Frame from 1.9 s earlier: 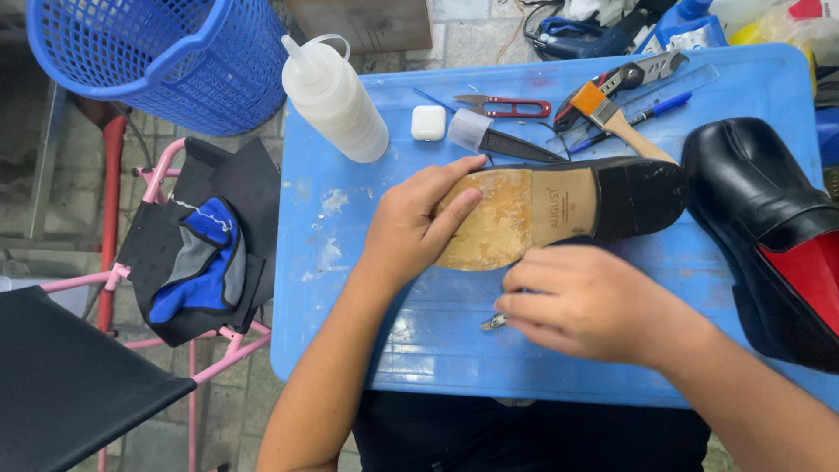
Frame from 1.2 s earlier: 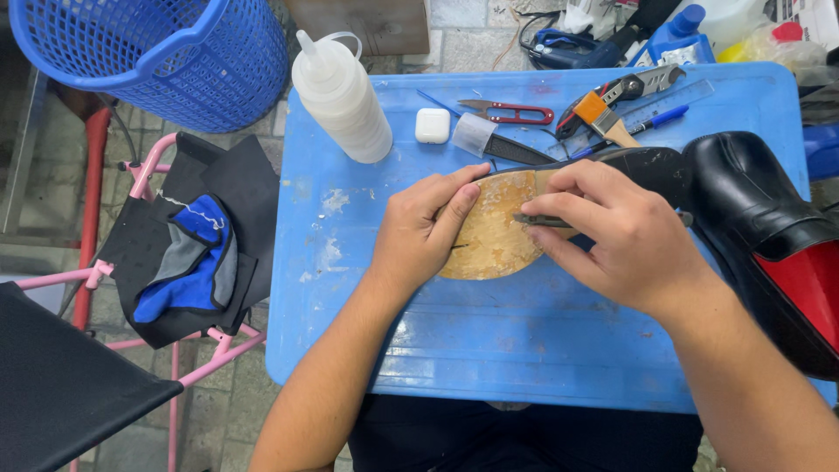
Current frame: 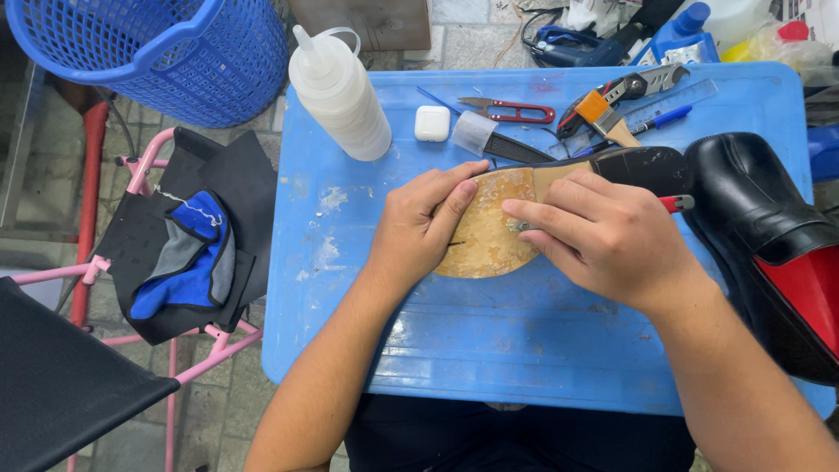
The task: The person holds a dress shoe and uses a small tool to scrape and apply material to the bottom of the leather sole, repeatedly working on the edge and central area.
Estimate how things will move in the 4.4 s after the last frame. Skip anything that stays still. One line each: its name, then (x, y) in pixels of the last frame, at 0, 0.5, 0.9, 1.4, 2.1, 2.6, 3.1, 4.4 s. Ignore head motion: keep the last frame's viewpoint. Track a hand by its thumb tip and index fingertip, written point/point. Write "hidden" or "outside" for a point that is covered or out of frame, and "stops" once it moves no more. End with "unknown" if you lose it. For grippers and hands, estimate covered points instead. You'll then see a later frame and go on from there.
slim red and metal utility knife: (600, 214) (597, 213) (603, 216) (596, 213) (602, 217) (589, 215) (583, 217) (626, 193)
left hand: (472, 185)/(483, 162) (472, 184)/(481, 162) (473, 184)/(482, 163) (471, 184)/(480, 163) (471, 185)/(479, 164) (467, 183)/(473, 160) (470, 193)/(473, 170) (485, 223)/(480, 211)
right hand: (528, 232)/(511, 211) (526, 228)/(508, 221) (531, 230)/(520, 218) (528, 227)/(503, 217) (528, 228)/(509, 218) (522, 223)/(505, 211) (522, 223)/(507, 208) (534, 205)/(542, 156)

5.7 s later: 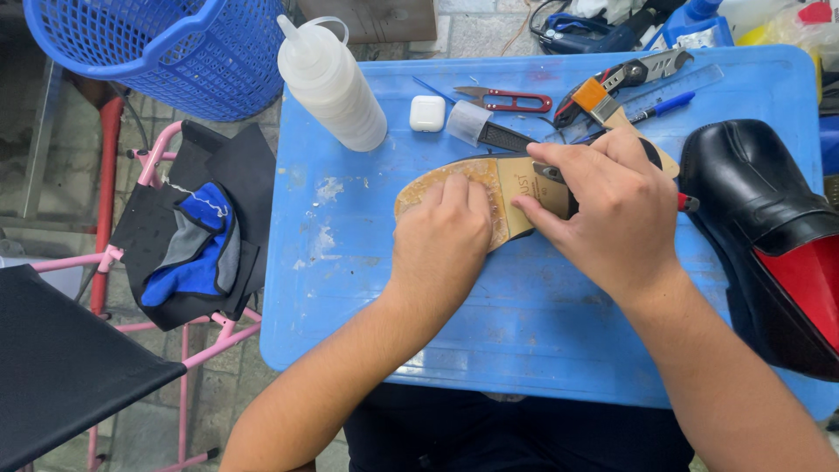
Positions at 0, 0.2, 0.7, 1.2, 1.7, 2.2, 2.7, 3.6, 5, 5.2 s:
black dress shoe with worn tan leather sole: (531, 190) (532, 189) (531, 192) (525, 198) (512, 203) (500, 198) (504, 197) (503, 199) (513, 200) (532, 182)
slim red and metal utility knife: (616, 186) (618, 186) (617, 186) (594, 195) (569, 206) (548, 202) (545, 200) (545, 204) (554, 185) (531, 225)
left hand: (470, 215)/(468, 208) (481, 212)/(467, 201) (406, 175)/(413, 170) (448, 191)/(439, 166) (431, 181)/(453, 167) (430, 181)/(452, 166) (429, 178)/(451, 164) (430, 180)/(449, 166) (454, 286)/(448, 152) (460, 286)/(446, 153)
right hand: (522, 197)/(535, 146) (522, 197)/(534, 149) (529, 200)/(545, 148) (532, 204)/(555, 164) (503, 216)/(503, 189) (487, 221)/(470, 203) (486, 220)/(451, 198) (489, 224)/(452, 201) (508, 181)/(494, 160) (475, 245)/(461, 230)

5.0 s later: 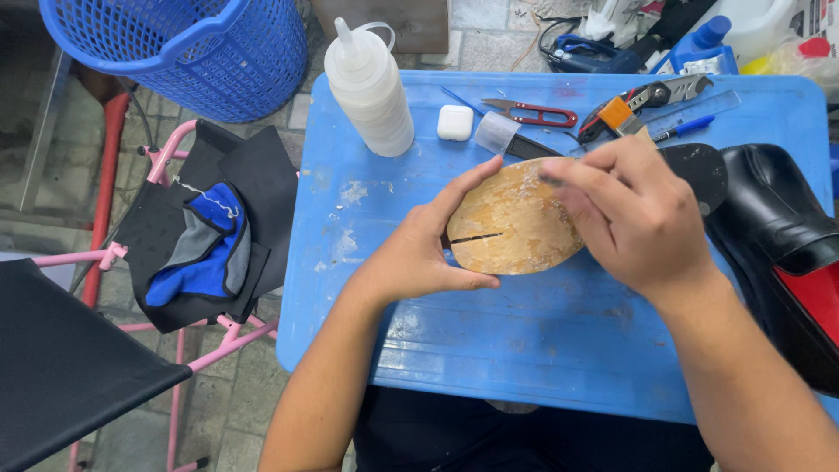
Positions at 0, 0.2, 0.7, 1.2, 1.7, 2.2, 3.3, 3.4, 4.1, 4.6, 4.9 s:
black dress shoe with worn tan leather sole: (564, 207) (585, 190) (582, 188) (581, 189) (584, 191) (584, 193) (589, 191) stops
slim red and metal utility knife: (610, 194) (585, 232) (582, 232) (577, 231) (572, 231) (580, 234) (578, 231) (581, 233) (583, 220) (579, 221) (577, 223)
right hand: (561, 188)/(551, 167) (524, 250)/(513, 234) (519, 250)/(506, 237) (530, 258)/(486, 229) (525, 243)/(482, 212) (526, 255)/(492, 232) (527, 251)/(489, 222) (530, 251)/(494, 227) (528, 250)/(494, 231) (523, 253)/(479, 229) (521, 244)/(485, 227)

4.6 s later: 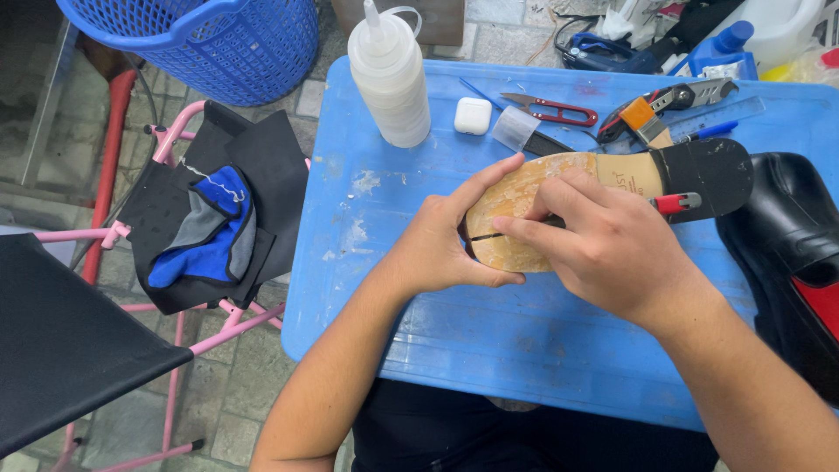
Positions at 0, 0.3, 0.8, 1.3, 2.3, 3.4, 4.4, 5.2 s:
black dress shoe with worn tan leather sole: (608, 181) (613, 183) (613, 177) (613, 182) (607, 183) (606, 180) (608, 202) (579, 227)
slim red and metal utility knife: (599, 216) (597, 218) (604, 219) (608, 226) (598, 230) (594, 220) (602, 310) (602, 310)
left hand: (518, 285)/(520, 157) (518, 283)/(518, 154) (520, 284)/(521, 153) (518, 285)/(519, 156) (519, 280)/(516, 151) (514, 276)/(511, 148) (514, 284)/(523, 158) (482, 239)/(478, 225)
right hand: (540, 247)/(498, 221) (539, 238)/(504, 219) (551, 235)/(514, 210) (538, 249)/(512, 219) (548, 247)/(504, 216) (533, 231)/(502, 204) (557, 279)/(550, 257) (512, 199)/(509, 173)

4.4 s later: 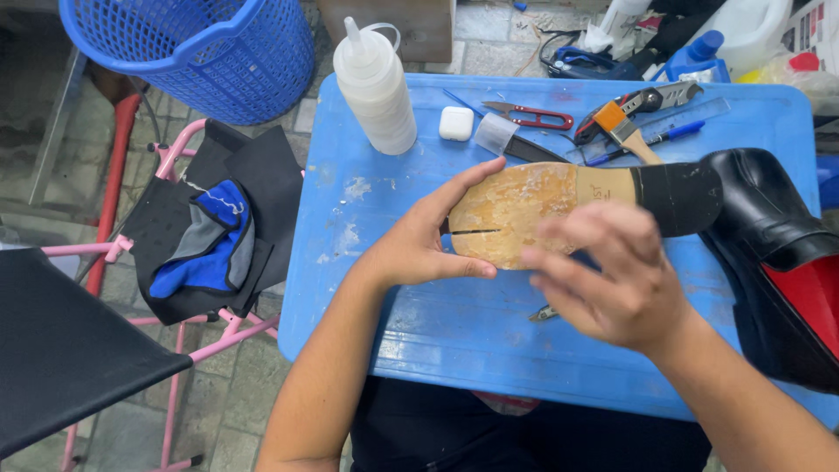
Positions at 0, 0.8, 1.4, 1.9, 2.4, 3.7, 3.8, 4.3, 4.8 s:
black dress shoe with worn tan leather sole: (582, 199) (557, 224) (558, 223) (559, 224) (561, 225) (564, 221) (562, 221) (564, 221) (576, 194)
left hand: (496, 280)/(502, 160) (466, 239)/(461, 225) (476, 239)/(464, 228) (468, 227)/(466, 207) (452, 205)/(443, 198) (474, 234)/(461, 227) (473, 233)/(460, 226) (452, 220)/(449, 219) (512, 247)/(460, 158)
right hand: (535, 274)/(526, 252) (492, 199)/(489, 174) (493, 200)/(494, 178) (494, 197)/(496, 174) (495, 200)/(498, 181) (497, 196)/(498, 174) (496, 195)/(499, 174) (500, 191)/(503, 173) (529, 152)/(534, 139)

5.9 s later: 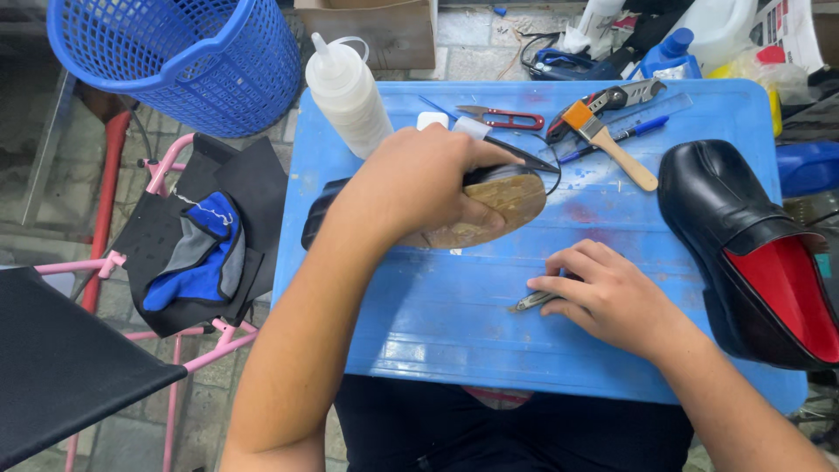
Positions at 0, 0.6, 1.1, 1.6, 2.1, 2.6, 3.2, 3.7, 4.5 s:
black dress shoe with worn tan leather sole: (430, 220) (432, 212) (428, 209) (428, 210) (427, 212) (425, 210) (423, 211) (416, 217) (410, 212)
slim red and metal utility knife: (548, 294) (587, 224) (578, 205) (584, 208) (581, 207) (537, 211) (532, 204) (567, 217) hidden
left hand: (494, 234)/(513, 161) (497, 181)/(490, 155) (511, 168)/(488, 178) (511, 166)/(480, 183) (511, 167)/(480, 182) (484, 139)/(463, 160) (484, 139)/(461, 159) (493, 165)/(467, 181) (525, 221)/(511, 226)
right hand: (545, 312)/(535, 286) (583, 230)/(570, 214) (548, 210)/(541, 196) (536, 220)/(539, 206) (536, 221)/(541, 207) (517, 210)/(523, 196) (514, 207)/(519, 177) (554, 211)/(558, 189) (530, 203)/(513, 181)

